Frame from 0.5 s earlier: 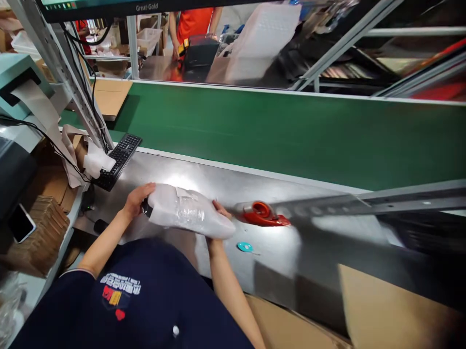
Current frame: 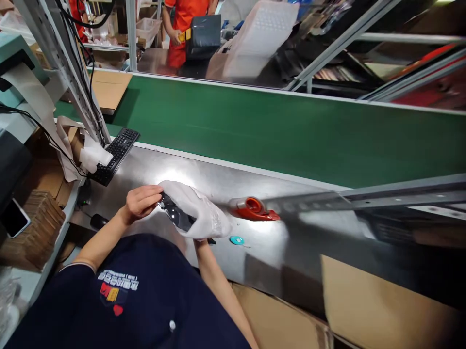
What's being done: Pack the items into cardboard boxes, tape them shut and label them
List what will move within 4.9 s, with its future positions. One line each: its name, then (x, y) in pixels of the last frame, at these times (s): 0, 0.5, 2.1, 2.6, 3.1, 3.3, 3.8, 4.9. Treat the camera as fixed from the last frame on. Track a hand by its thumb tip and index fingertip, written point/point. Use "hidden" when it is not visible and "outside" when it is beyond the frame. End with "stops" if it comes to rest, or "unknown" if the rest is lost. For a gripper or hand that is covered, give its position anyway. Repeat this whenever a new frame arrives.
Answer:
black part in white foam wrap: (194, 210) (188, 197) (217, 212) (197, 204) (177, 198) (174, 195) (173, 195) (179, 202)
white barcode label: hidden hidden hidden (196, 186) (176, 188) (175, 192) (161, 194) (160, 198)
left hand: (157, 202)/(161, 198) (164, 185)/(164, 172) (186, 243)/(191, 249) (138, 186)/(156, 196) (141, 191)/(144, 185) (141, 198)/(142, 185) (147, 189)/(139, 177) (159, 194)/(153, 194)

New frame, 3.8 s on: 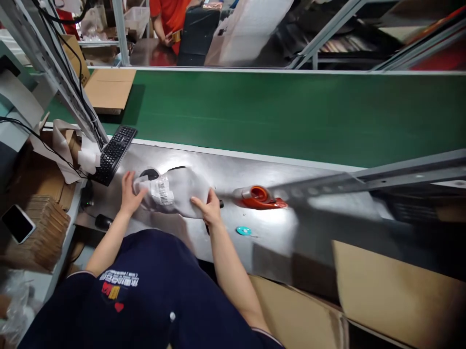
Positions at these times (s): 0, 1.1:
left hand: (146, 187)/(138, 175) (159, 191)/(153, 191)
right hand: (189, 197)/(197, 188) (186, 207)/(198, 201)

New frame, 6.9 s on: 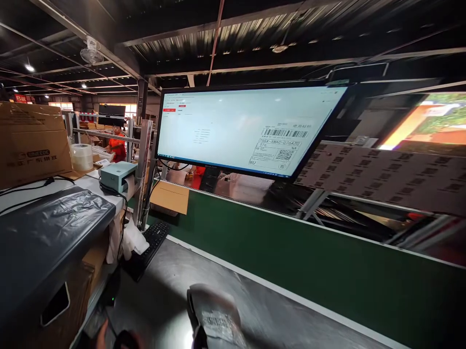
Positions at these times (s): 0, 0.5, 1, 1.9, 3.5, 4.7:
black part in white foam wrap: (216, 320) (216, 320) (217, 305) (218, 282) (220, 274) (219, 286)
black handheld barcode scanner: hidden hidden outside outside (337, 340) outside
white barcode label: (217, 325) (217, 325) (218, 312) (219, 293) (221, 287) (219, 289)

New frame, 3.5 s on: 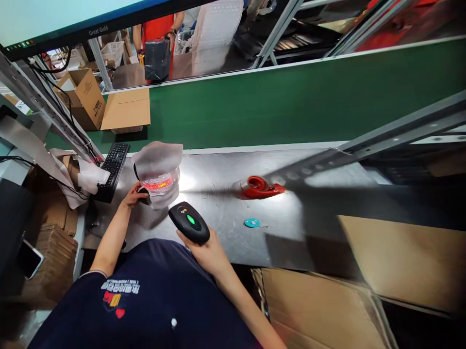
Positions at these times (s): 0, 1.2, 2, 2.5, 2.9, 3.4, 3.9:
black part in white foam wrap: (158, 174) (160, 182) (158, 202) stops
black handheld barcode scanner: (189, 224) (196, 204) (194, 209) stops
white barcode label: (159, 184) (160, 184) (153, 199) (154, 199) (154, 198) stops
left hand: (148, 195)/(144, 189) (150, 198)/(148, 192) (146, 208)/(141, 207) (159, 207)/(157, 209) (161, 207)/(157, 209) (156, 203)/(159, 203) (156, 200)/(158, 202)
right hand: (176, 231)/(179, 224) (191, 213)/(197, 207) (163, 207)/(159, 202) (165, 203)/(163, 203) (163, 199)/(162, 199) (160, 198)/(160, 198) (160, 192)/(159, 190)

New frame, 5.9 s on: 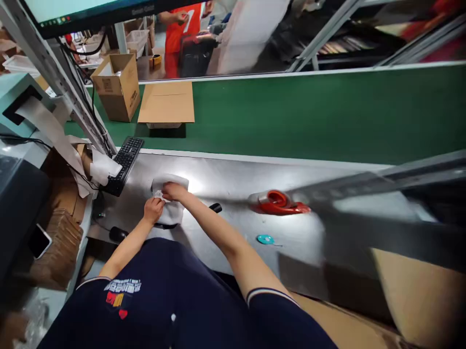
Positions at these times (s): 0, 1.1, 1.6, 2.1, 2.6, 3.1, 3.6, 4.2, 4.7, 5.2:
white barcode label: (161, 196) (160, 200) (162, 198) (164, 197) (164, 195) (162, 196) (163, 192) (165, 189) (168, 185) (168, 182)
left hand: (164, 202)/(167, 205) (158, 201)/(156, 204) (158, 200)/(156, 202) (158, 191)/(159, 195) (163, 192)/(157, 191) (159, 201)/(155, 193) (165, 209)/(166, 198) (165, 209)/(170, 199) stops

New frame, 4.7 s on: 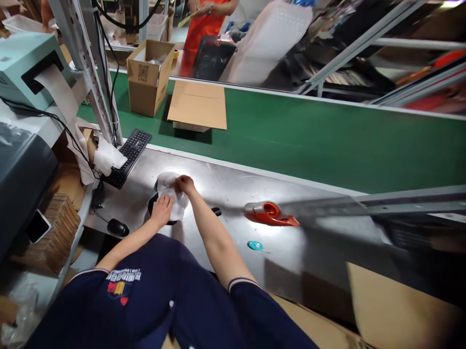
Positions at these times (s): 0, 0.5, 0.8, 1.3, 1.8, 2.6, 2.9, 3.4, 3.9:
black part in white foam wrap: (170, 197) (170, 197) (171, 197) (171, 195) (172, 195) (166, 164) stops
white barcode label: (172, 183) (172, 180) (172, 179) (171, 177) (190, 157) (184, 210) (171, 227) stops
left hand: (168, 207)/(174, 197) (167, 207)/(173, 197) (167, 207)/(172, 197) (167, 207)/(171, 197) (167, 209)/(171, 198) (164, 184)/(170, 174) (169, 218)/(175, 217) (162, 238)/(169, 231) (166, 244)/(168, 230)
right hand: (174, 178)/(176, 182) (174, 176)/(176, 177) (174, 174)/(176, 175) (176, 171)/(178, 176) (199, 142)/(198, 148) (186, 210)/(181, 208) (171, 234)/(169, 229) (175, 241)/(176, 228) (193, 229)/(201, 219)

